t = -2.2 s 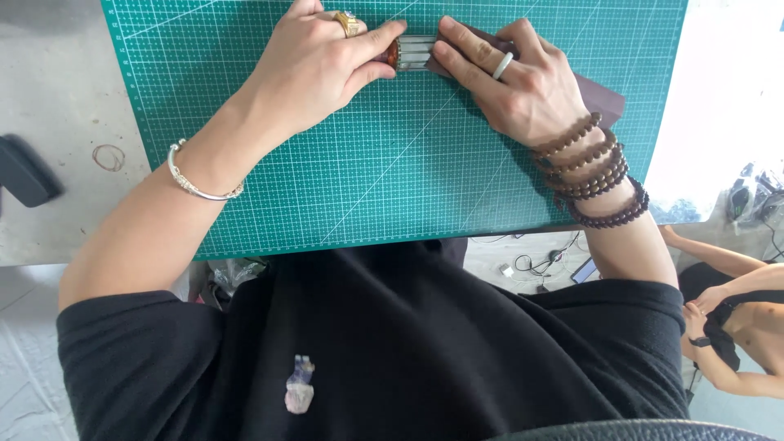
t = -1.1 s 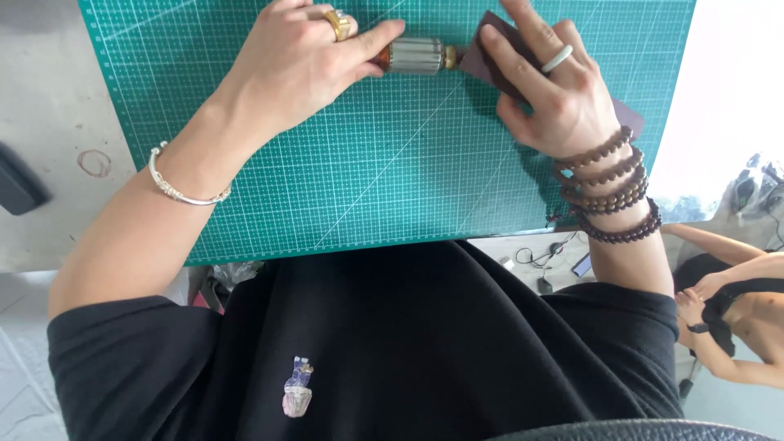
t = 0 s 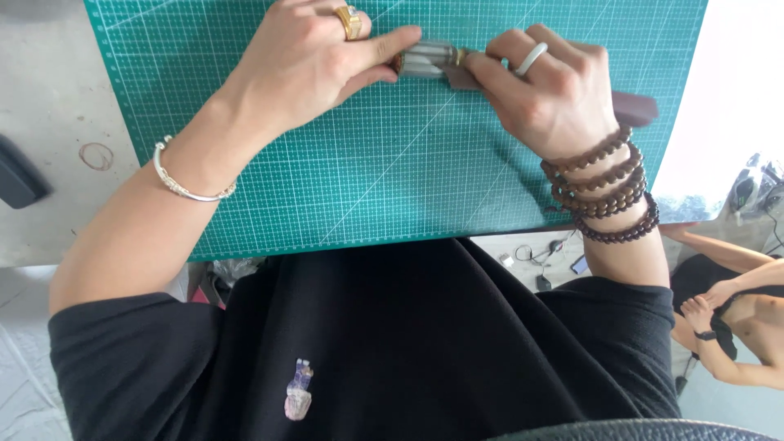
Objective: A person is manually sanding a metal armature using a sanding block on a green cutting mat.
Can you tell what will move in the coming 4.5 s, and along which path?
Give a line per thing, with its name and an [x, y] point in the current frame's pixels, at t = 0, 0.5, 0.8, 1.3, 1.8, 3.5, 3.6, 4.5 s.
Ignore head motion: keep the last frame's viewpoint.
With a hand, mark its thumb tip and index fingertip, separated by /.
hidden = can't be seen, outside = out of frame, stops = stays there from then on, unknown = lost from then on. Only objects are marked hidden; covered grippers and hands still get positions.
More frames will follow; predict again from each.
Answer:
maroon folded sandpaper block: [551, 93] [511, 91] [547, 85] [564, 84] [553, 88] [574, 103] stops
left hand: [396, 65]/[420, 30] [393, 63]/[430, 24] [391, 68]/[412, 30] [393, 69]/[419, 34] [398, 67]/[419, 39] [577, 158]/outside [587, 175]/outside unknown
right hand: [453, 60]/[472, 59] [419, 51]/[449, 79] [462, 52]/[481, 68] [474, 54]/[484, 58] [469, 50]/[468, 60] [554, 43]/outside [570, 39]/outside [474, 53]/[479, 49]

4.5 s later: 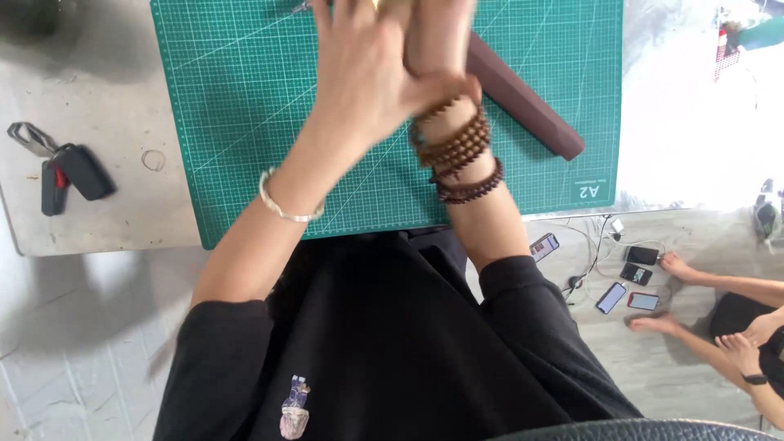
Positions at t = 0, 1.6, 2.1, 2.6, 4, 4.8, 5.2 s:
metal motor armature: hidden hidden hidden [390, 60] [395, 46] stops
maroon folded sandpaper block: [512, 93] [512, 93] [512, 93] [493, 70] [515, 41] [488, 28] [488, 34]
right hand: [441, 70]/[445, 68] [439, 336]/[435, 298] [353, 309]/[331, 289] [461, 71]/[482, 20] [457, 27]/[454, 28] [422, 23]/[424, 33] [404, 36]/[419, 44]

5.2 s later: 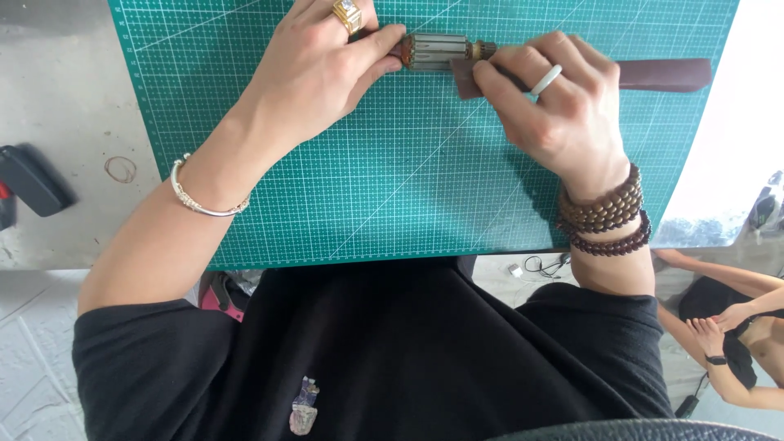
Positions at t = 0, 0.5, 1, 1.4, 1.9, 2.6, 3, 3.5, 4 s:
maroon folded sandpaper block: [582, 76] [580, 79] [551, 77] [586, 70] [573, 71] [572, 72] [549, 73] [553, 69] [609, 61]
left hand: [396, 54]/[397, 28] [397, 53]/[409, 27] [398, 44]/[398, 30] [391, 49]/[402, 17] [395, 50]/[399, 23] [394, 63]/[398, 52] [402, 65]/[406, 47] [402, 69]/[406, 44] [400, 61]/[410, 25]
right hand: [464, 60]/[483, 73] [464, 52]/[481, 68] [433, 48]/[459, 64] [517, 24]/[508, 29] [476, 46]/[477, 46] [462, 54]/[471, 61] [428, 55]/[445, 75] [427, 53]/[449, 77] [513, 25]/[508, 26]

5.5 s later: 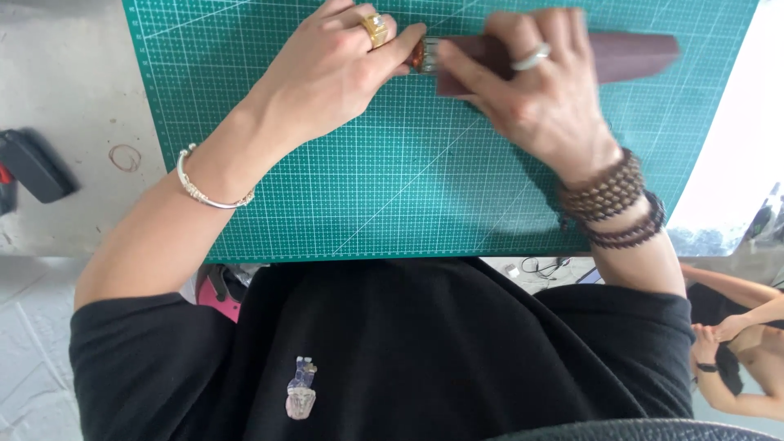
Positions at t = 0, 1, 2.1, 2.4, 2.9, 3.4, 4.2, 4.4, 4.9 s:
metal motor armature: [431, 54] [418, 65] [449, 50] [455, 67] [441, 66] [429, 62] [428, 65] [445, 65] [436, 65]
maroon folded sandpaper block: [556, 61] [545, 56] [587, 62] [604, 77] [570, 75] [562, 68] [562, 64] [582, 69] [568, 66]
left hand: [401, 59]/[416, 26] [407, 55]/[411, 41] [407, 59]/[409, 41] [407, 65]/[428, 33] stops
right hand: [448, 76]/[444, 38] [437, 69]/[429, 38] [481, 60]/[484, 31] [501, 56]/[509, 36] [464, 93]/[454, 54] [447, 90]/[440, 54] [448, 85]/[443, 53] [473, 88]/[461, 51] [454, 84]/[448, 46]

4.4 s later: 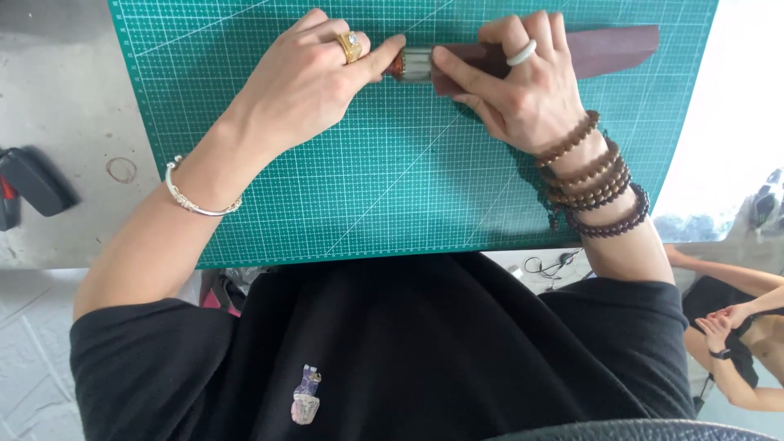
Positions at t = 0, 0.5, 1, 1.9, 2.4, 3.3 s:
maroon folded sandpaper block: [546, 58] [533, 56] [570, 56] [569, 57] [563, 65] [552, 80]
left hand: [375, 64]/[399, 36] [373, 62]/[397, 39] [372, 66]/[397, 38] [389, 79]/[401, 46] [390, 79]/[403, 48] [385, 73]/[402, 47]
right hand: [446, 84]/[431, 48] [428, 80]/[418, 44] [470, 66]/[464, 28] [488, 53]/[478, 25] [478, 67]/[463, 44] [465, 95]/[443, 76]

